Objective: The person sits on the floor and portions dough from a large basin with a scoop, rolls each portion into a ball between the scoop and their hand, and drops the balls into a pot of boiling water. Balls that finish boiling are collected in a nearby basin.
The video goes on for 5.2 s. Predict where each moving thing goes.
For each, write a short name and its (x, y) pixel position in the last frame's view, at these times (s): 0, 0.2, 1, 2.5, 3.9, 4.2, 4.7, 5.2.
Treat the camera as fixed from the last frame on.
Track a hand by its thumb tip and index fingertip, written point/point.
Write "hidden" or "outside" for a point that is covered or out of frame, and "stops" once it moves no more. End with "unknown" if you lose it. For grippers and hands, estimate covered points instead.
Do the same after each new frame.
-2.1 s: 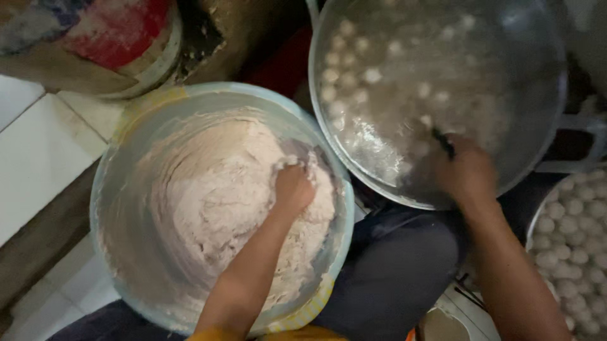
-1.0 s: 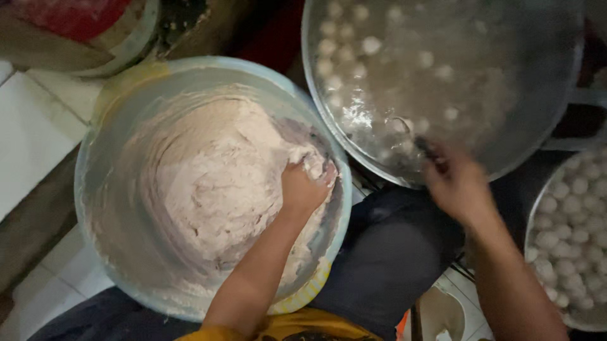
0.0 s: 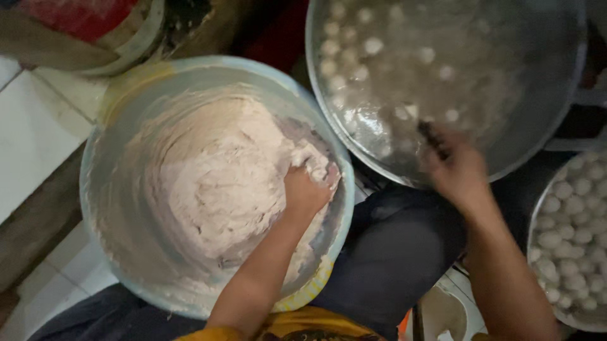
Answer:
small white scoop with black handle: (423, 127) (408, 144) (407, 94) (407, 100) (408, 105) (405, 108) (400, 113) (413, 108)
left hand: (333, 166)/(321, 164) (333, 167)/(325, 169) (260, 167)/(243, 174) (289, 199)/(284, 195) (289, 200)/(282, 197) (290, 202)/(279, 196) (283, 204)/(279, 200) (284, 206)/(278, 199)
right hand: (428, 150)/(434, 122) (411, 162)/(411, 139) (409, 117)/(414, 93) (410, 103)/(411, 105) (409, 114)/(407, 95) (400, 111)/(407, 101) (397, 115)/(403, 112) (407, 115)/(417, 98)

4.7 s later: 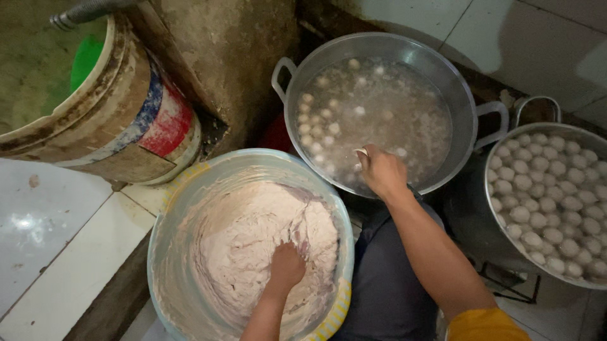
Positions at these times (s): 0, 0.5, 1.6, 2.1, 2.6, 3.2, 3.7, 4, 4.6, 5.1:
small white scoop with black handle: (362, 153) (366, 146) (342, 248) (394, 159) (387, 163) (346, 214) (375, 194) (346, 213) (389, 175) (341, 217)
left hand: (302, 254)/(298, 252) (303, 254)/(297, 251) (222, 285)/(220, 279) (296, 310)/(295, 301) (329, 208)/(325, 207) (336, 219)/(328, 218) (333, 209)/(325, 218) (344, 222)/(334, 219) (331, 211)/(326, 216) (340, 221)/(332, 218)
right hand: (360, 155)/(364, 152) (364, 151)/(367, 140) (337, 259)/(331, 255) (392, 170)/(395, 158) (399, 180)/(395, 163) (367, 226)/(352, 209) (391, 209)/(385, 195) (360, 226)/(348, 209) (398, 192)/(396, 175) (360, 226)/(347, 220)

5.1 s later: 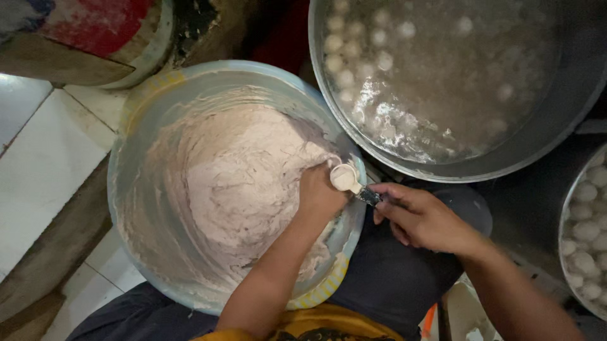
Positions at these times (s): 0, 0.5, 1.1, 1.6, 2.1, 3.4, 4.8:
small white scoop with black handle: (358, 188) (441, 129) (357, 179) (431, 94) (376, 163) (362, 170) (406, 96)
left hand: (352, 181)/(343, 174) (342, 165)/(337, 164) (344, 175)/(326, 165) (325, 168)/(311, 165) (352, 163)/(340, 169) (352, 172)/(332, 154) (337, 162)/(322, 153)
right hand: (380, 207)/(364, 191) (446, 157)/(449, 133) (381, 199)/(366, 182) (434, 116)/(443, 93) (401, 182)/(395, 168) (382, 192)/(372, 173) (416, 120)/(420, 96)

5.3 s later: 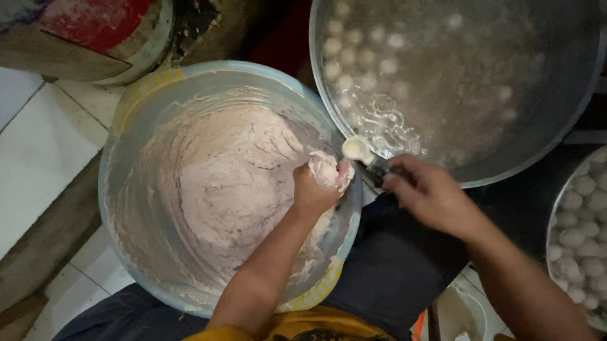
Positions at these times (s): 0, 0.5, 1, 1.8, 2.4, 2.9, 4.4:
small white scoop with black handle: (369, 160) (359, 173) (393, 150) (427, 82) (442, 83) (373, 185) (383, 189)
left hand: (345, 162)/(334, 171) (338, 172)/(324, 162) (339, 164)/(330, 170) (191, 165)/(186, 170) (283, 264)/(281, 263) (341, 188)/(338, 185) (342, 190)/(319, 183)
right hand: (388, 182)/(383, 177) (374, 194)/(368, 177) (401, 173)/(404, 151) (430, 107)/(431, 84) (448, 108)/(458, 86) (395, 206)/(389, 190) (397, 220)/(392, 188)

